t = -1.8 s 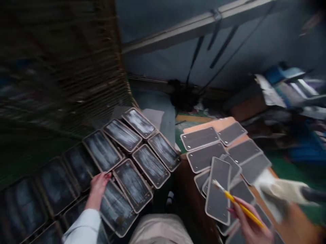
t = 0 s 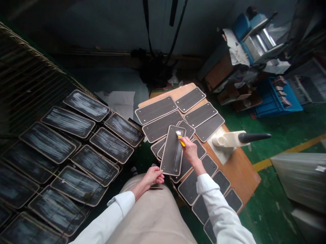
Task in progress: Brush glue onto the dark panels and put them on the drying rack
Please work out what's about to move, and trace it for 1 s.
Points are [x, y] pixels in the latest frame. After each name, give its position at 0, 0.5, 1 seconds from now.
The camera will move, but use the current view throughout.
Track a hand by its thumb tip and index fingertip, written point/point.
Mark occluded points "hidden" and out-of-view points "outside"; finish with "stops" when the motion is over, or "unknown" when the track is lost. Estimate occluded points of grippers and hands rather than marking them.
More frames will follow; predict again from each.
yellow-handled glue brush: [181, 140] [177, 166] [177, 145]
right hand: [181, 143]/[178, 140] [177, 166]/[175, 165] [176, 147]/[173, 145]

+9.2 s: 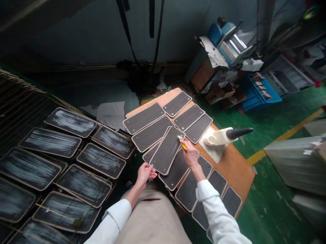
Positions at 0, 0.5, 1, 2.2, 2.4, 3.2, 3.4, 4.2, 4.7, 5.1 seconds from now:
yellow-handled glue brush: [183, 144] [167, 180] [180, 141] [178, 156] [183, 141] [170, 157] [177, 141] [170, 150] [166, 156] [171, 149]
left hand: [154, 164]/[151, 168] [154, 165]/[151, 168] [155, 165]/[151, 169] [166, 172]/[163, 178] [159, 167]/[159, 174] [158, 167]/[157, 171] stops
right hand: [182, 146]/[180, 144] [167, 180]/[164, 179] [179, 143]/[177, 141] [180, 154]/[178, 153] [184, 143]/[182, 141] [171, 157]/[168, 157] [177, 141]/[175, 141] [170, 151]/[168, 151] [165, 157]/[163, 156] [170, 152]/[167, 151]

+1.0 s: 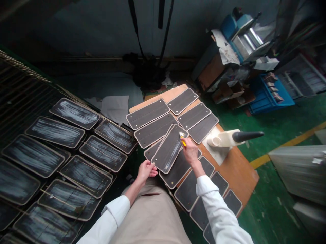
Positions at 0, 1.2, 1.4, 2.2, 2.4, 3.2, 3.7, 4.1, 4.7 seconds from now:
yellow-handled glue brush: [183, 141] [180, 156] [187, 141] [172, 156] [180, 140] [172, 149] [168, 155] [174, 148] [182, 145]
left hand: [156, 162]/[152, 166] [166, 171]/[164, 177] [160, 166]/[159, 172] [159, 165]/[158, 169] stops
right hand: [182, 142]/[180, 141] [183, 154]/[181, 153] [188, 143]/[185, 141] [173, 157]/[170, 157] [180, 140]/[179, 140] [172, 150]/[171, 150] [167, 156]/[164, 155] [172, 151]/[170, 149] [181, 145]/[179, 144]

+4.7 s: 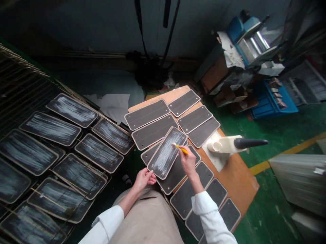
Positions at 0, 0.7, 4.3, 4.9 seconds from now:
yellow-handled glue brush: [181, 148] [175, 167] [174, 191] [237, 160]
right hand: [180, 149]/[178, 147] [174, 171]/[171, 169] [171, 195]/[174, 184] [238, 160]/[232, 157]

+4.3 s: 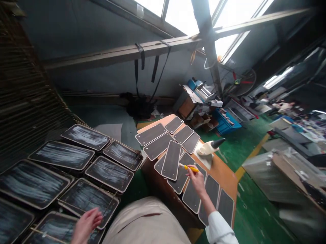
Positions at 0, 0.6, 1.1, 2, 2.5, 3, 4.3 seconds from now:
yellow-handled glue brush: [189, 168] [215, 151] [210, 151] [214, 153] [216, 157] [216, 159] [194, 150]
right hand: [188, 168]/[187, 166] [215, 150]/[212, 151] [209, 149]/[207, 150] [215, 151]/[214, 152] [215, 154]/[215, 157] [217, 155]/[215, 158] [194, 150]/[192, 150]

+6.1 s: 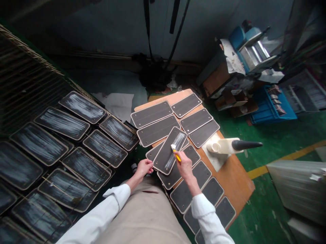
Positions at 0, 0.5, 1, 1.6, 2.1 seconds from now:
yellow-handled glue brush: [176, 154] [181, 144] [163, 172] [177, 134] [162, 170]
right hand: [176, 156]/[174, 154] [180, 145]/[178, 143] [164, 172]/[161, 170] [176, 135]/[174, 134] [164, 169]/[161, 168]

